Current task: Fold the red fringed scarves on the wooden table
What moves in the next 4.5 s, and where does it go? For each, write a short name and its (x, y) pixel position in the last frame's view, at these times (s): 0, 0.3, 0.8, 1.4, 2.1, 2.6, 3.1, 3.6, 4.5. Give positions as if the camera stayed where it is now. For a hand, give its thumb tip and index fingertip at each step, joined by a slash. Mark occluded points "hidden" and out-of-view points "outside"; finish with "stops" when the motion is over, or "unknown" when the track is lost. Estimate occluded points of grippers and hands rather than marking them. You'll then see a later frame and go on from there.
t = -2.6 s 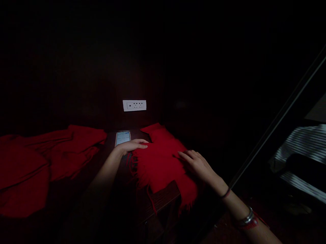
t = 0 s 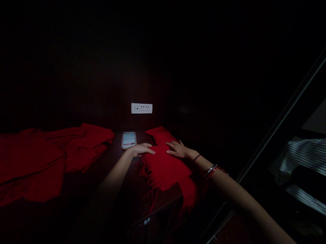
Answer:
red fringed scarf: (164, 166) (156, 162) (106, 177) (118, 175) (122, 171) (119, 168) (91, 178) (100, 177) (104, 159)
left hand: (155, 153)/(155, 151) (145, 145)/(146, 143) (83, 159)/(82, 154) (102, 170)/(100, 158) (96, 164)/(97, 161) (72, 152)/(71, 147) outside (116, 160)/(116, 154) (119, 165)/(117, 157)
right hand: (166, 153)/(165, 143) (158, 148)/(157, 145) (120, 159)/(121, 148) (142, 160)/(143, 157) (158, 152)/(158, 147) (163, 150)/(161, 145) (152, 147)/(151, 142) (146, 147)/(146, 146) (157, 138)/(157, 132)

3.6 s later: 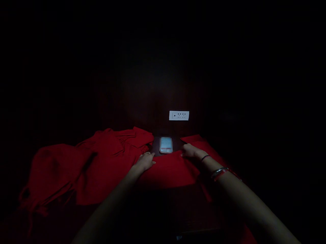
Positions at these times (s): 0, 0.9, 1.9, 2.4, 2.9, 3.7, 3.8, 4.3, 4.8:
red fringed scarf: (143, 174) (146, 159) (154, 160) (154, 163) (158, 161) (155, 145) (154, 148) (160, 141) (154, 152)
left hand: (155, 162)/(155, 156) (157, 167)/(155, 158) (158, 165)/(152, 159) (154, 154)/(155, 151) (155, 156)/(157, 148) (156, 150)/(154, 141) (147, 147)/(144, 137) (131, 122)/(128, 125) (124, 125)/(121, 128)
right hand: (182, 155)/(182, 154) (194, 147)/(193, 141) unknown

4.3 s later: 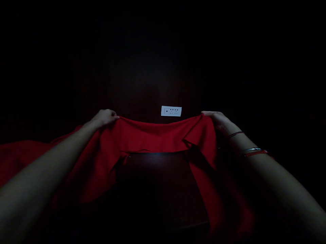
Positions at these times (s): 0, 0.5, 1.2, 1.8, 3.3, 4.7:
red fringed scarf: (150, 137) (143, 149) (137, 149) (137, 148) (137, 148) (142, 150)
left hand: (118, 116)/(115, 120) (109, 120)/(106, 123) (134, 163)/(141, 158) (137, 162)/(144, 159) (142, 161)/(144, 162) (164, 169)/(167, 162)
right hand: (203, 115)/(201, 112) (202, 123)/(198, 120) (159, 164)/(157, 163) (161, 160)/(159, 159) (159, 161)/(158, 162) (198, 160)/(198, 148)

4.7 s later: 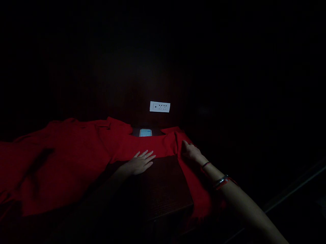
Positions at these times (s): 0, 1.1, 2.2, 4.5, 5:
left hand: (153, 163)/(156, 156) (164, 165)/(168, 164) (153, 157)/(153, 150) (151, 150)/(150, 143) (151, 160)/(152, 159)
right hand: (184, 153)/(184, 142) (180, 137)/(181, 137) (173, 132)/(172, 134) unknown

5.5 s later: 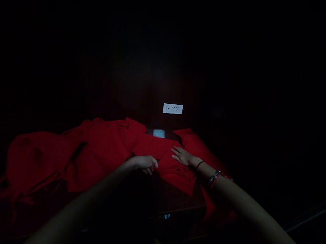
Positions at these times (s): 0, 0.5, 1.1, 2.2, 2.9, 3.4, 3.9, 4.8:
red fringed scarf: (148, 147) (148, 149) (148, 150) (146, 151) (145, 149) (148, 148) (148, 155) (145, 155)
left hand: (156, 167)/(158, 169) (156, 173)/(152, 166) (145, 167)/(146, 169) unknown

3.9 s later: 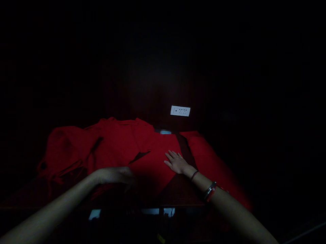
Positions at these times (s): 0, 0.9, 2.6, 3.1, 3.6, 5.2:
red fringed scarf: (155, 152) (153, 153) hidden (157, 149) (160, 147) (158, 152)
left hand: (136, 180)/(135, 189) (138, 187)/(147, 167) (161, 147)/(158, 141) (152, 132)/(154, 132) (159, 129)/(161, 128) (155, 150)/(154, 148)
right hand: (164, 161)/(166, 154) (151, 187)/(149, 177) unknown

